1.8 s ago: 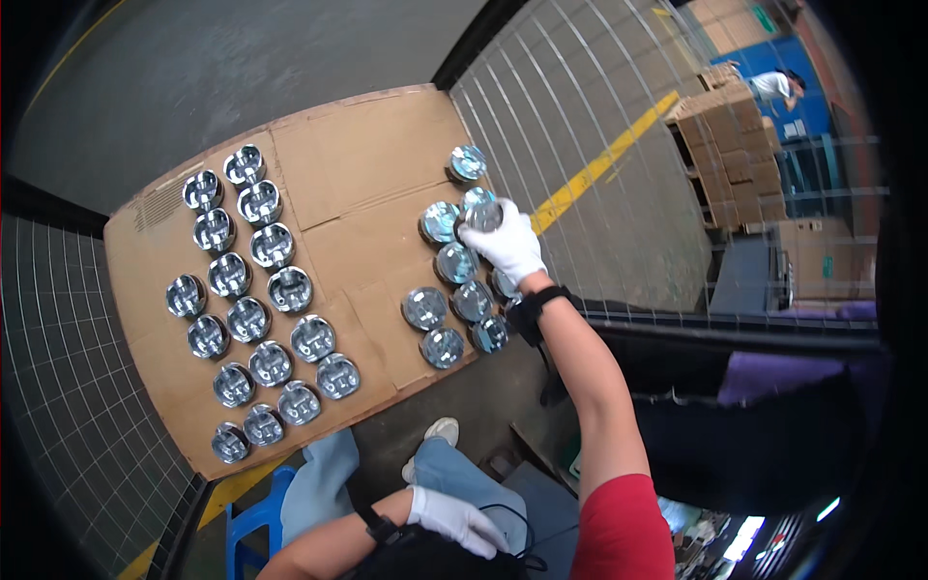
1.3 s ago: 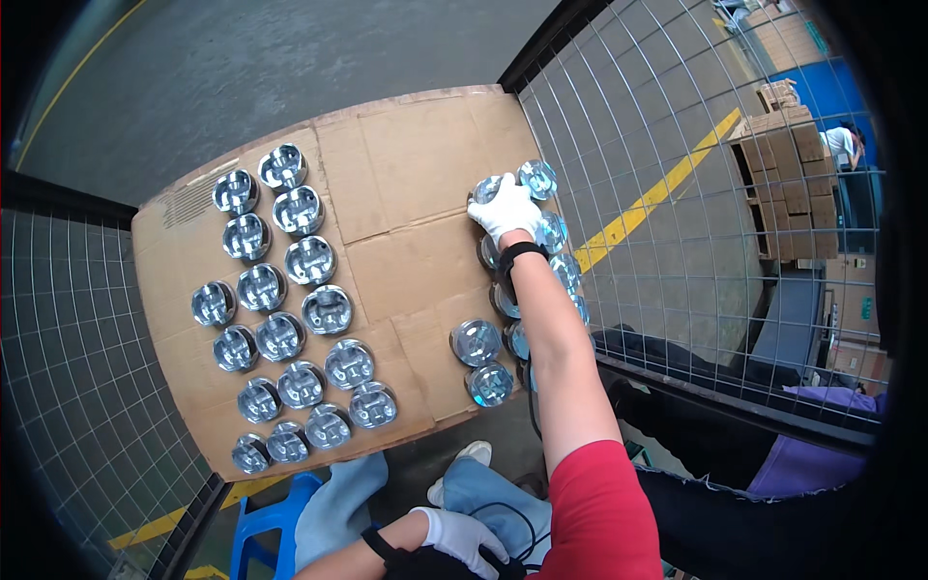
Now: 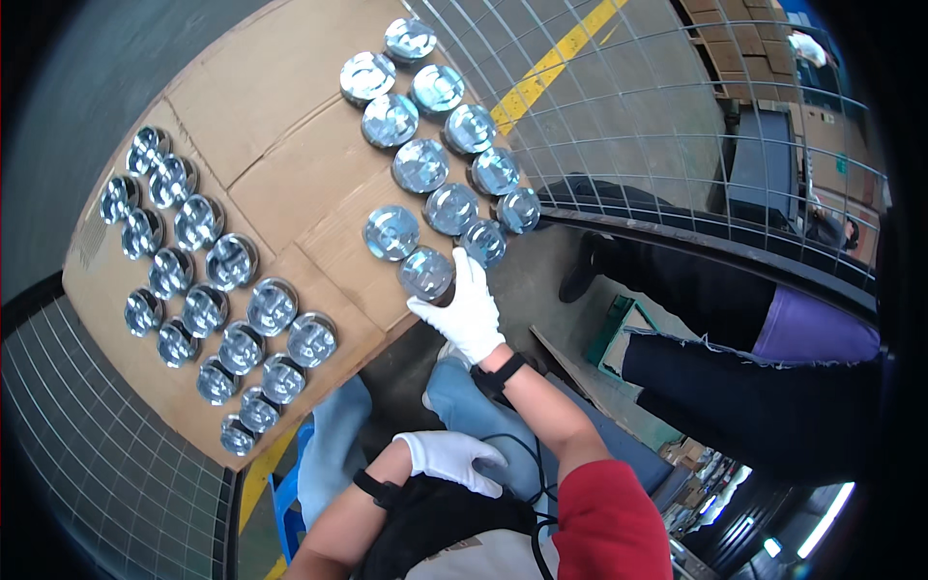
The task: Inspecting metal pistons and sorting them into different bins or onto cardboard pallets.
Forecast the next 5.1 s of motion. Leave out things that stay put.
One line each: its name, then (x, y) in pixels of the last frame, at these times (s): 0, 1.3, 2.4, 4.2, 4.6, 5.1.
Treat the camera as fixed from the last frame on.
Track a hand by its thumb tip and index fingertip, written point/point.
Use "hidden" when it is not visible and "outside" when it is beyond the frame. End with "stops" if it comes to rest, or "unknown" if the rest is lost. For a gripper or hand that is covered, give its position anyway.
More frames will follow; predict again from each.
shiny metal piston: (392, 233) (392, 233) (392, 233) (372, 232) (371, 230) (351, 227)
shiny metal piston: (426, 274) (426, 274) (426, 274) (421, 278) (418, 275) (402, 275)
left hand: (496, 497)/(503, 467) (438, 414)/(445, 379) (430, 419)/(421, 374) (431, 311)/(404, 246) (425, 302)/(400, 251) (410, 300)/(380, 253)
right hand: (418, 308)/(463, 255) (391, 67)/(402, 17) (511, 67)/(522, 23) (600, 119)/(610, 71) (550, 105)/(571, 62) (445, 155)/(473, 109)

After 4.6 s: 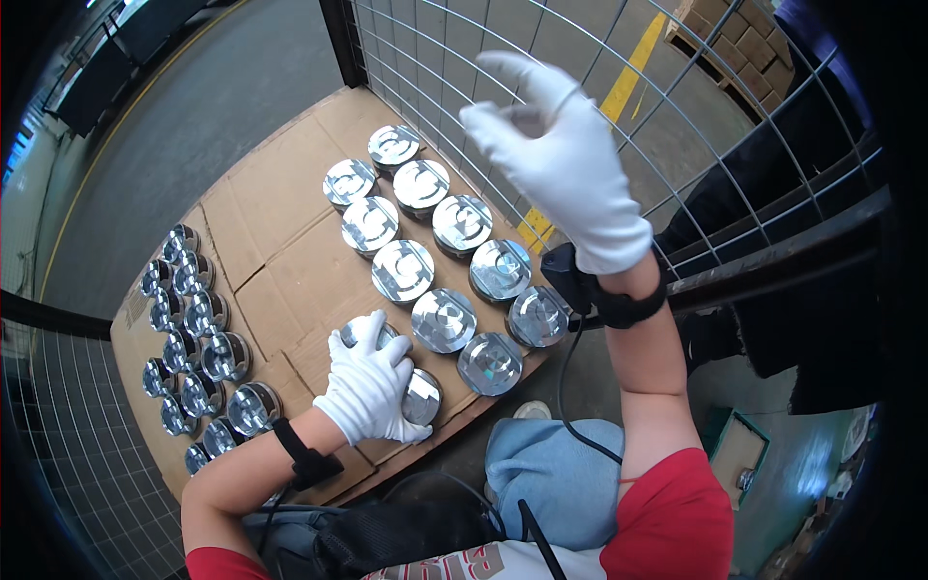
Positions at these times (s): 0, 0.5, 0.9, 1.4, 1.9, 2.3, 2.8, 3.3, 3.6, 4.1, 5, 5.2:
shiny metal piston: (463, 225) (459, 221) (447, 194) (344, 80) (347, 103) (337, 105) stops
shiny metal piston: (367, 344) (346, 339) (310, 322) (278, 285) (280, 290) (279, 299) (287, 285) stops
shiny metal piston: (412, 396) (394, 396) (359, 366) (324, 306) (328, 311) (324, 308) (362, 205) (461, 217) (456, 224) (451, 235) stops
left hand: (423, 431)/(397, 369) (405, 426)/(375, 369) (379, 401)/(339, 347) (346, 334)/(305, 298) (345, 339)/(308, 296) (304, 341)/(300, 268) (291, 317)/(289, 253) (293, 318)/(279, 250) (291, 315)/(278, 250) (289, 319)/(272, 249) stops
right hand: (467, 123)/(488, 68) (448, 256)/(477, 200) (443, 225)/(468, 171) (333, 96)/(364, 60) (335, 110)/(353, 87) (324, 254)/(335, 202) (353, 223)/(376, 175) (448, 239)/(475, 200) (441, 244)/(474, 205) (473, 249)/(505, 212) (483, 249)/(502, 206) (468, 243)/(483, 199)

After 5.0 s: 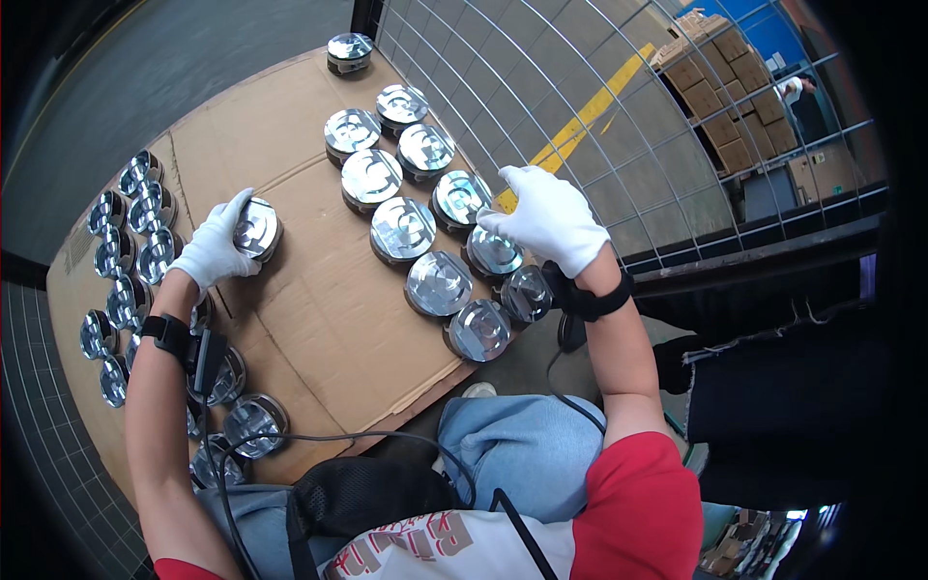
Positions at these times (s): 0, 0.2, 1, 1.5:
shiny metal piston: (252, 229) (254, 228) (254, 229) (291, 93)
left hand: (252, 270)/(249, 190) (250, 271)/(249, 190) (235, 255)/(242, 221) (252, 244)/(249, 217)
right hand: (488, 219)/(508, 183) (477, 210)/(493, 173) (281, 261)/(290, 197) (283, 116)/(313, 91)

